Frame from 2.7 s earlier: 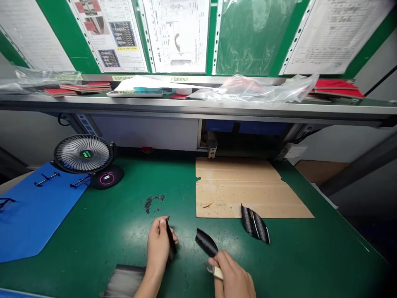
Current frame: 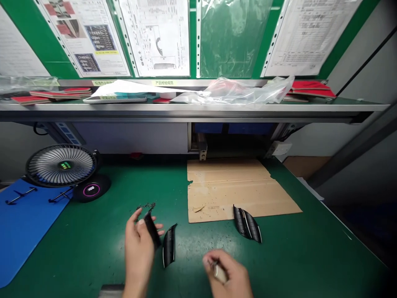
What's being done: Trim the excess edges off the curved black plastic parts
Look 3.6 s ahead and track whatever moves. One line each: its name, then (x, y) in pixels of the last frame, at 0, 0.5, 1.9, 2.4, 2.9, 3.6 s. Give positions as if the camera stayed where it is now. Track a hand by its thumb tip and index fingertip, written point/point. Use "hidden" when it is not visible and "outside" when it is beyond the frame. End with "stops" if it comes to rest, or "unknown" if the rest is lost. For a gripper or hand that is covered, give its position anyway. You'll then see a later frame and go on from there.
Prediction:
curved black plastic part: (153, 229) (158, 241) stops
curved black plastic part: (241, 221) (230, 219) hidden hidden (171, 281) (221, 249)
trimming knife with cream handle: (219, 272) (233, 226) hidden hidden (209, 283) (260, 234)
left hand: (144, 221)/(144, 212) (146, 226)/(146, 220) unknown
right hand: (216, 253)/(212, 257) (235, 229)/(230, 224) unknown

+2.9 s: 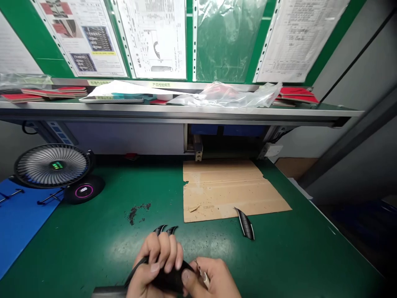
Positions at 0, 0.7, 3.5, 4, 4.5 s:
curved black plastic part: (159, 230) (159, 230) (159, 230) (164, 259) outside
curved black plastic part: (167, 279) (216, 246) stops
curved black plastic part: (246, 224) (240, 221) (222, 235) stops
trimming knife with cream handle: (204, 277) (253, 231) hidden hidden hidden
left hand: (165, 254)/(157, 260) (207, 242)/(195, 229) (145, 264)/(147, 254) (157, 283)/(165, 279) (72, 297)/(77, 292)
right hand: (189, 261)/(194, 284) (248, 227)/(245, 229) unknown

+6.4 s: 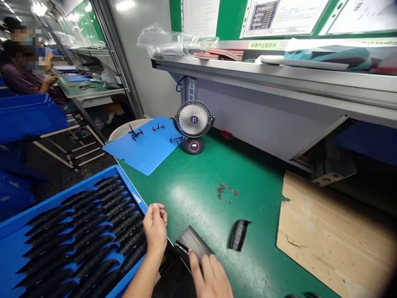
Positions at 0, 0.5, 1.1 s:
curved black plastic part: (191, 258) (192, 258) (184, 244)

